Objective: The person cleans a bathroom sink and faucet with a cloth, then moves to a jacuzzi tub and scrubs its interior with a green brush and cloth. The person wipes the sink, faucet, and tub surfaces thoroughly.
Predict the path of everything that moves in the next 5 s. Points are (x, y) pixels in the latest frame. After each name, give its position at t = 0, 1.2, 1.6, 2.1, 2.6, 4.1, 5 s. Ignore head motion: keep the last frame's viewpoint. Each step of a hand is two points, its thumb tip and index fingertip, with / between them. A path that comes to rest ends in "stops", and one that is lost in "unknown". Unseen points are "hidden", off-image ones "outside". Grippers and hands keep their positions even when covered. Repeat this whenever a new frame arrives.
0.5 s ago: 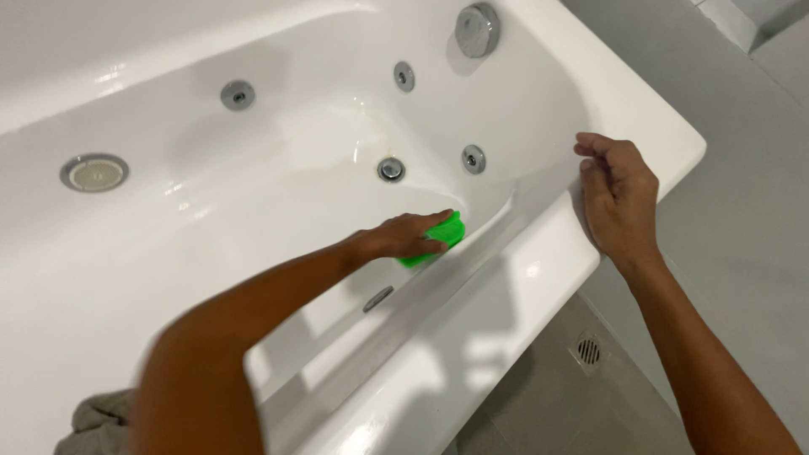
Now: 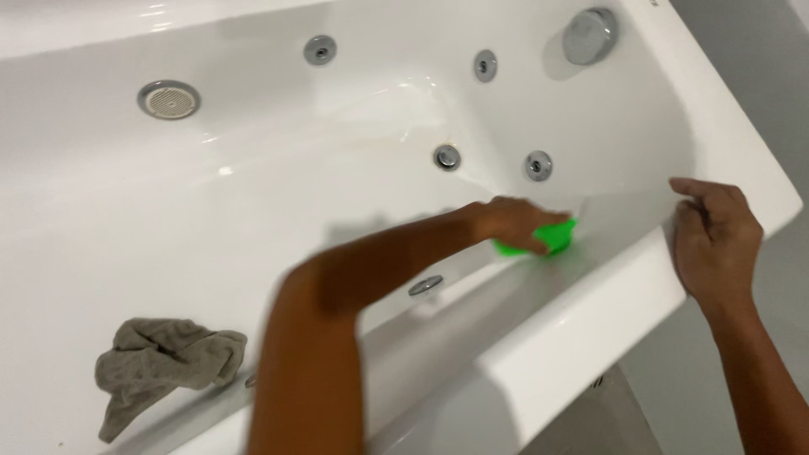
green scrub brush: (540, 238) (459, 300) (544, 311) (614, 231) (637, 220) (512, 350) (703, 250)
left hand: (539, 258)/(566, 219) (435, 330)/(481, 252) (523, 335)/(543, 232) (431, 263)/(421, 252) (485, 205)/(482, 233) (557, 191)/(545, 198) (563, 257)/(545, 215)
right hand: (689, 204)/(675, 196) (656, 228)/(670, 183) (522, 360)/(557, 255) (583, 274)/(625, 216) (602, 260)/(670, 198) (506, 357)/(545, 357) (674, 249)/(753, 242)

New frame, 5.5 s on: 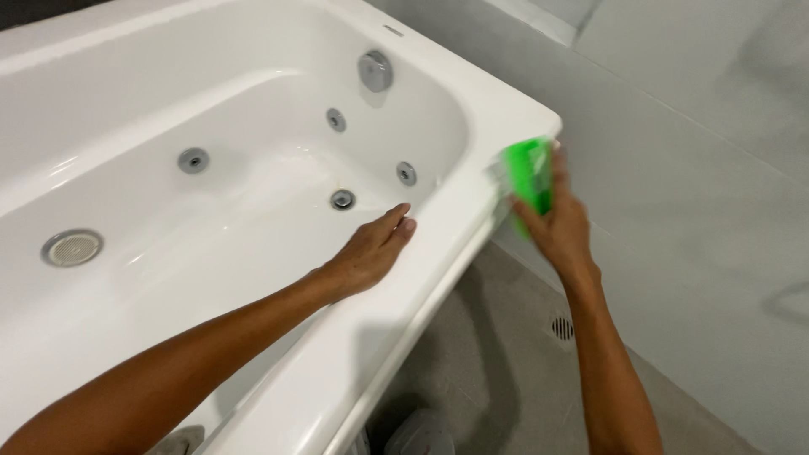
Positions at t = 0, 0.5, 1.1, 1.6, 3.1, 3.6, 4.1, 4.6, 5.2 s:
green scrub brush: (530, 181) (466, 199) (411, 248) (347, 343) (531, 134) (518, 212) (529, 200) (501, 236) (497, 240)
gray cleaning cloth: (178, 442) (178, 442) (178, 442) outside (474, 165) (427, 253) (475, 164) (476, 163) (441, 212)
left hand: (411, 225)/(404, 206) (238, 265)/(234, 248) (163, 423)/(163, 415) (164, 454)/(175, 433) (488, 233)/(503, 208) (422, 321)/(443, 284) (487, 208)/(494, 183) (492, 197)/(494, 175) (442, 239)/(441, 214)
right hand: (506, 205)/(549, 153) (471, 224)/(482, 161) (422, 282)/(414, 206) (381, 369)/(357, 289) (511, 151)/(553, 100) (499, 225)/(548, 194) (513, 213)/(553, 185) (485, 250)/(531, 211) (472, 257)/(519, 218)

